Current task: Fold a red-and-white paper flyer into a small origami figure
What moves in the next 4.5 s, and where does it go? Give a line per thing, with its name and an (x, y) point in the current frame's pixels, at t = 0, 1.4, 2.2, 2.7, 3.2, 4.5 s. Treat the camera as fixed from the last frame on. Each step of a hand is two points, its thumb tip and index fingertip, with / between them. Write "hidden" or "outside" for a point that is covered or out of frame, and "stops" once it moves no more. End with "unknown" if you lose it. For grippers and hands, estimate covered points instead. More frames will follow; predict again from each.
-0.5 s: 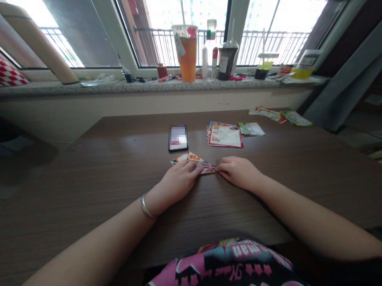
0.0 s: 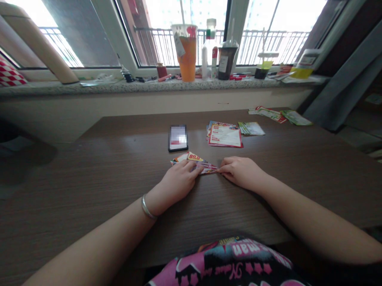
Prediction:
red-and-white square paper flyer: (196, 163) (198, 164) (202, 167) (201, 168) (199, 168) (206, 169)
left hand: (195, 176)/(203, 169) (201, 182)/(206, 170) (200, 174)/(203, 168) (198, 168)/(196, 169) (196, 169)/(193, 171) (202, 175)/(212, 172)
right hand: (221, 173)/(218, 174) (220, 168)/(224, 170) (219, 169)/(223, 171) (212, 170)/(217, 171) (212, 169)/(218, 170) (212, 166)/(219, 167)

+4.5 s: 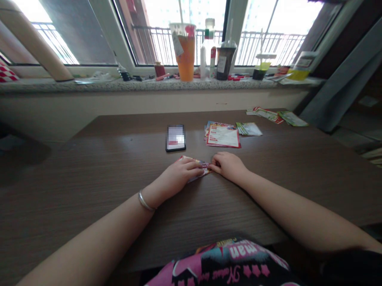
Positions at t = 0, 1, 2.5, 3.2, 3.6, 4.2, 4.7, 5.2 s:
red-and-white square paper flyer: (201, 169) (192, 163) (190, 165) (191, 162) stops
left hand: (197, 175)/(208, 172) (193, 179)/(205, 171) (195, 184)/(202, 174) (198, 183)/(208, 173) stops
right hand: (208, 166)/(215, 167) (213, 170)/(212, 172) (223, 168)/(222, 171) (215, 169)/(211, 171) (214, 170)/(210, 172) (214, 170)/(212, 172) (218, 168)/(217, 172) (220, 169)/(218, 171)

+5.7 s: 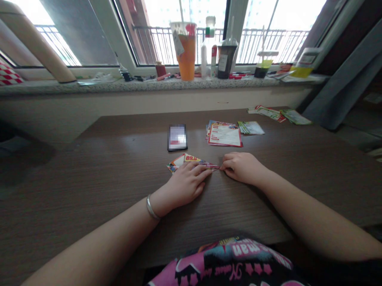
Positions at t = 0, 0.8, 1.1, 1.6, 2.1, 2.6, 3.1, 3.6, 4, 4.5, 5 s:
red-and-white square paper flyer: (194, 161) (193, 160) (193, 161) (196, 161) (200, 166) (195, 167) (193, 168) (193, 168) (194, 168) (198, 166) (208, 169)
left hand: (206, 184)/(213, 172) (206, 183)/(215, 172) (206, 183)/(213, 173) (200, 183)/(209, 175) (193, 182)/(201, 178) (190, 182)/(190, 186) (180, 182)/(182, 188) (178, 185)/(182, 188) (178, 185)/(181, 189) (191, 187)/(195, 188) (200, 181)/(206, 179)
right hand: (225, 169)/(224, 172) (218, 172)/(216, 173) (217, 172)/(216, 173) (218, 172)/(217, 174) (219, 172)/(218, 174) (219, 173)/(218, 174) (220, 173)/(219, 174) (222, 172)/(220, 173) (228, 171)/(225, 173) (226, 165)/(220, 163) (216, 177)/(217, 176)

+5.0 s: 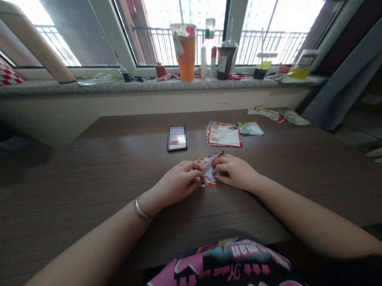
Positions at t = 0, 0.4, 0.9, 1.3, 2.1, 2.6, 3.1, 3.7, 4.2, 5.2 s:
red-and-white square paper flyer: (207, 170) (207, 179) (208, 177) (208, 175) (205, 173) (205, 172) (205, 169) (204, 168) (205, 171) (206, 175)
left hand: (199, 181)/(205, 180) (200, 188)/(207, 169) (199, 186)/(208, 170) (199, 186)/(208, 175) (193, 172)/(192, 169) (185, 170)/(185, 164) (186, 171)/(188, 161) (183, 169)/(185, 166) (181, 169)/(185, 169) (190, 173)/(197, 169)
right hand: (215, 178)/(216, 176) (215, 190)/(215, 179) (220, 171)/(214, 162) (221, 170)/(209, 165) (220, 175)/(208, 162) (220, 175)/(213, 156) (222, 163)/(217, 155) (226, 163)/(227, 166) (228, 165)/(223, 165) (224, 168)/(213, 167)

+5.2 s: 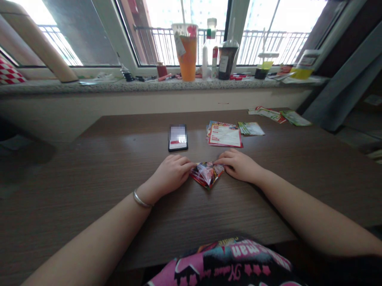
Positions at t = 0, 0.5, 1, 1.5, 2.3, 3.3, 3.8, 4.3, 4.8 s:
red-and-white square paper flyer: (207, 173) (207, 173) (207, 172) (206, 171) (204, 166) (202, 165) (201, 161) stops
left hand: (191, 170)/(198, 167) (193, 172)/(196, 166) (184, 170)/(186, 167) (181, 166)/(181, 166) (181, 164)/(186, 161) (197, 191)/(201, 173) (200, 190)/(202, 176) (199, 173)/(197, 177) (194, 171)/(190, 175)
right hand: (225, 166)/(214, 165) (224, 167)/(216, 165) (228, 166)/(222, 164) (228, 165)/(224, 160) (224, 171)/(217, 160) (218, 174)/(215, 171) (217, 170)/(216, 173) (217, 173)/(215, 176) (217, 170)/(210, 167)

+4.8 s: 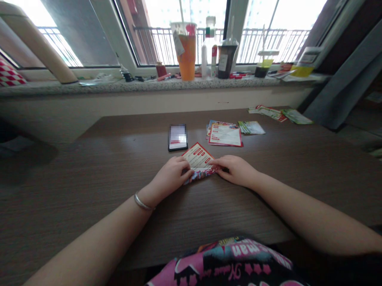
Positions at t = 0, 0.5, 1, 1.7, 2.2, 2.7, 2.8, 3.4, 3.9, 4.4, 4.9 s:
left hand: (193, 172)/(189, 175) (191, 171)/(187, 172) (191, 170)/(187, 172) (195, 175)/(201, 168) (201, 180)/(205, 166) (199, 178)/(202, 166) (199, 177)/(201, 166) (202, 180)/(207, 166) stops
right hand: (217, 171)/(209, 168) (215, 174)/(209, 175) (215, 173)/(209, 173) (216, 167)/(210, 168) (217, 167)/(214, 168) (220, 165)/(213, 166) (219, 164)/(213, 165) (216, 167)/(211, 167) (217, 168)/(213, 169) (223, 166)/(220, 168) (224, 163)/(219, 164)

